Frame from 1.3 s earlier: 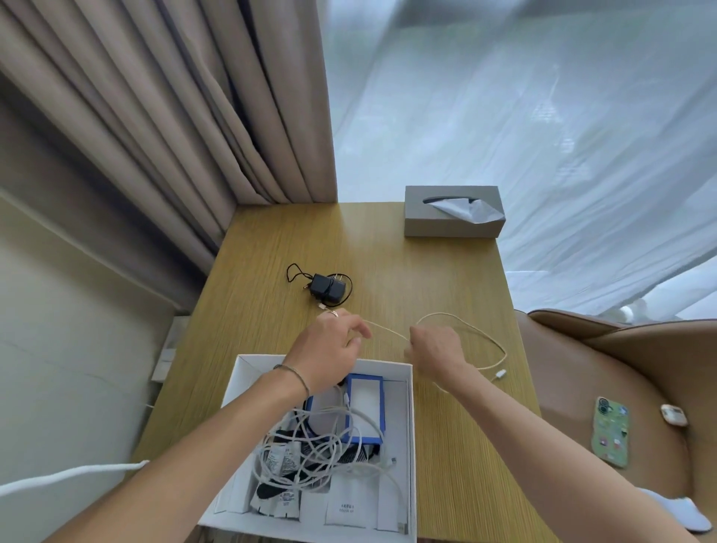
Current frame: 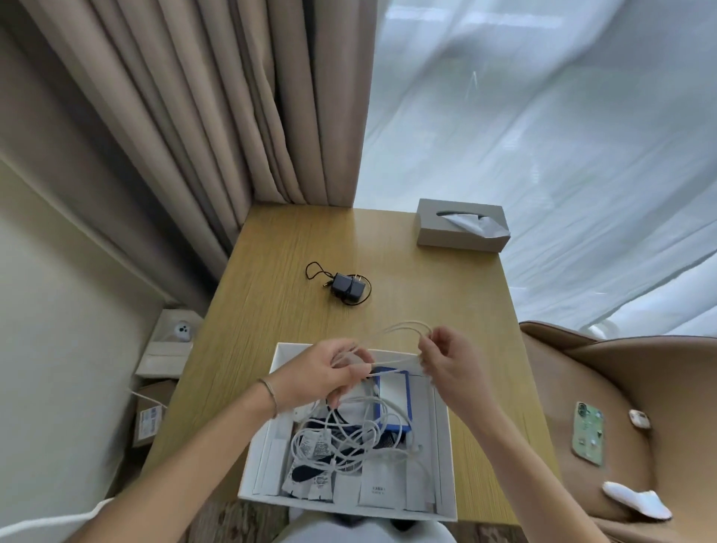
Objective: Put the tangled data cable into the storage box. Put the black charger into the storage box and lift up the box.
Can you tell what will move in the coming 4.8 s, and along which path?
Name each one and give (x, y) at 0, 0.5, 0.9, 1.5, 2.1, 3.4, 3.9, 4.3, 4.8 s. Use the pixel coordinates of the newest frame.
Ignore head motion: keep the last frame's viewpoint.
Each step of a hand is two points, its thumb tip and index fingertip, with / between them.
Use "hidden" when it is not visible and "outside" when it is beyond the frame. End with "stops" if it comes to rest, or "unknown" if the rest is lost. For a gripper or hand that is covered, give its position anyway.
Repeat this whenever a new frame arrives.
white data cable: (394, 334) (378, 408) (350, 439) stops
black charger with cord: (347, 288) (347, 288) (347, 288) (342, 284) (340, 285) (341, 392) (355, 390) stops
white storage box: (353, 434) (353, 434) (353, 434) (356, 429) (352, 416) (347, 429) (347, 431) (350, 429) (360, 415)
left hand: (370, 366)/(370, 366) (347, 398)/(333, 418) (330, 388)/(339, 376) (278, 347)/(294, 350) (278, 345)/(294, 349) (278, 347)/(279, 368) (278, 371)/(273, 364) (274, 411)/(250, 437) (273, 397)/(257, 422)
right hand: (421, 339)/(420, 356) (417, 395)/(423, 407) (388, 376)/(380, 380) (350, 292)/(349, 268) (337, 297)/(347, 283) (341, 416)/(348, 384) (369, 392)/(369, 374) (429, 424)/(450, 453) (451, 413)/(462, 438)

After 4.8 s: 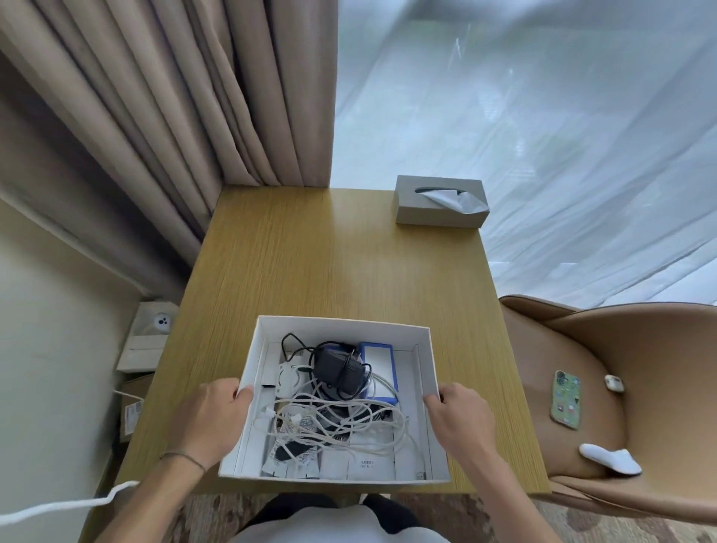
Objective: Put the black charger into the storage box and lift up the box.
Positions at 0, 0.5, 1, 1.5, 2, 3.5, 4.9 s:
white storage box: (338, 401) (338, 408) (366, 523) outside hidden hidden hidden
left hand: (249, 388)/(232, 415) (261, 361)/(236, 385) (308, 403)/(275, 422) outside outside unknown
right hand: (431, 392)/(442, 416) (449, 428)/(452, 466) outside outside unknown

